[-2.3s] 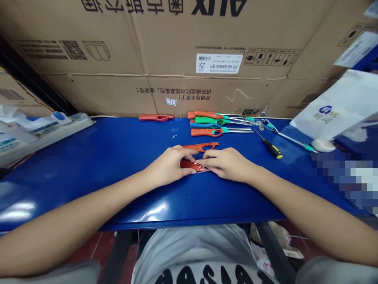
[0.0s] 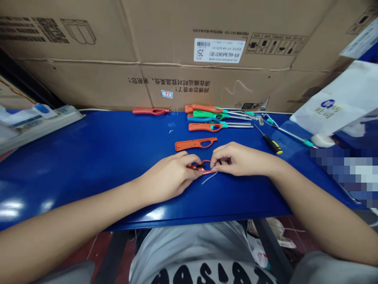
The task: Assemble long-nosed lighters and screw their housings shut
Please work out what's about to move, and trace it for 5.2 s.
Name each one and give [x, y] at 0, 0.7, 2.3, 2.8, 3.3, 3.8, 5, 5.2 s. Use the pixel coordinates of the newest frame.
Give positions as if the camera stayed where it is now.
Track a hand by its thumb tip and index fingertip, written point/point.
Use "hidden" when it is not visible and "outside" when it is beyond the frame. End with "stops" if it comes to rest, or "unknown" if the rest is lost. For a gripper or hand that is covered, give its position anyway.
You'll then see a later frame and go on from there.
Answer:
teal plastic trigger: hidden hidden hidden [271, 121] [265, 121] [266, 117] [223, 146] [223, 146]
left hand: [200, 177]/[204, 180] [197, 176]/[203, 181] [196, 171]/[203, 170] stops
right hand: [218, 167]/[213, 172] [215, 169]/[215, 172] [266, 126]/[262, 121] [262, 121]/[265, 117] [264, 121]/[265, 123] [264, 115]/[259, 110] [231, 147]/[224, 144] [228, 145]/[229, 145]

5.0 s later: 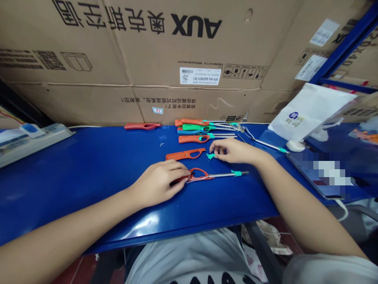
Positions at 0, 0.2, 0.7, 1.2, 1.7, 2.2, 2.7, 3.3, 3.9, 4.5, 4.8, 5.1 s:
open orange lighter body with metal nozzle: [197, 175] [196, 175] [196, 175] [196, 175] [195, 176] [189, 177] [187, 178] [186, 178] [186, 177] stops
teal plastic trigger: [210, 156] [210, 156] [210, 156] [211, 157] [206, 162] [196, 174] [194, 175] stops
right hand: [218, 157]/[211, 154] [215, 155]/[216, 155] [216, 151]/[220, 152] [210, 152]/[214, 155] [210, 167]/[216, 166] [206, 176]/[207, 179] [204, 178]/[202, 182] [204, 179]/[203, 186] [200, 180]/[199, 181] [196, 180]/[196, 181] [200, 178]/[200, 171] [197, 180]/[195, 174]

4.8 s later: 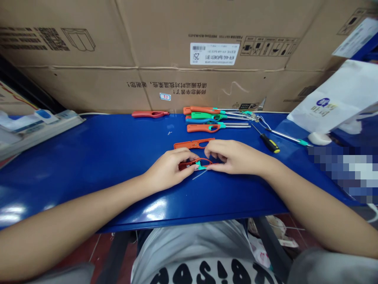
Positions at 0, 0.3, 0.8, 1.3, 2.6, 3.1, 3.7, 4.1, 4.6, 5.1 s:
open orange lighter body with metal nozzle: [194, 164] [195, 164] [195, 164] [197, 163] [196, 164] [197, 163] [198, 162] [198, 163] [205, 163] [207, 163]
left hand: [198, 166]/[200, 162] [198, 167]/[200, 163] [197, 167]/[204, 162] [195, 164]/[202, 159] [196, 163]/[199, 162] [194, 161]/[200, 155] [193, 168]/[202, 168] stops
right hand: [209, 168]/[210, 162] [206, 171]/[204, 165] [208, 169]/[206, 166] [208, 167]/[203, 162] [209, 169]/[200, 161] [208, 165]/[201, 159] [211, 163]/[208, 165] [214, 167]/[210, 169] [230, 127]/[227, 128] [254, 123]/[247, 120]

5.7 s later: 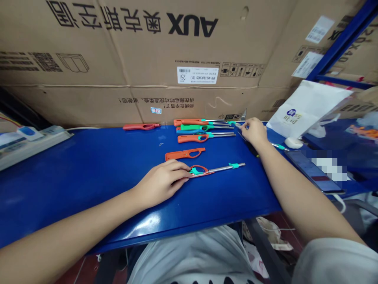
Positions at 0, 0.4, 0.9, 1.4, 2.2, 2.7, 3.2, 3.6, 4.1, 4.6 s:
open orange lighter body with metal nozzle: [197, 171] [193, 173] [190, 174] stops
small metal and white lighter part: [240, 125] [219, 133] [188, 169] [186, 162] [185, 161] [185, 162] [185, 163] [187, 166] stops
left hand: [186, 178]/[194, 178] [187, 172]/[193, 159] [187, 170]/[192, 171] [186, 163]/[187, 166] [187, 163]/[185, 164] [187, 163]/[185, 164] [188, 166]/[185, 165] [189, 167]/[185, 167] stops
right hand: [243, 127]/[242, 130] [217, 132]/[220, 134] [197, 169]/[198, 172] [197, 163]/[198, 166] [199, 177]/[196, 178] [197, 175]/[197, 177] [195, 170]/[196, 165] [190, 169]/[194, 171] stops

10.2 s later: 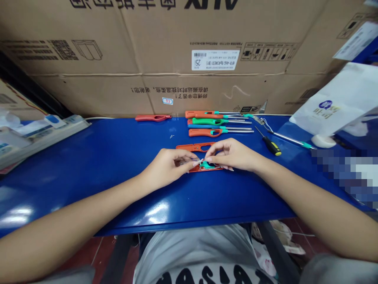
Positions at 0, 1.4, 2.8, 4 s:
small metal and white lighter part: [201, 161] [196, 167] [198, 167] hidden
left hand: [198, 164]/[199, 161] [192, 169]/[193, 170] [193, 169]/[195, 170] [197, 172]/[206, 171]
right hand: [204, 162]/[205, 161] [200, 166]/[202, 163] [212, 172]/[203, 167] [216, 168]/[204, 169]

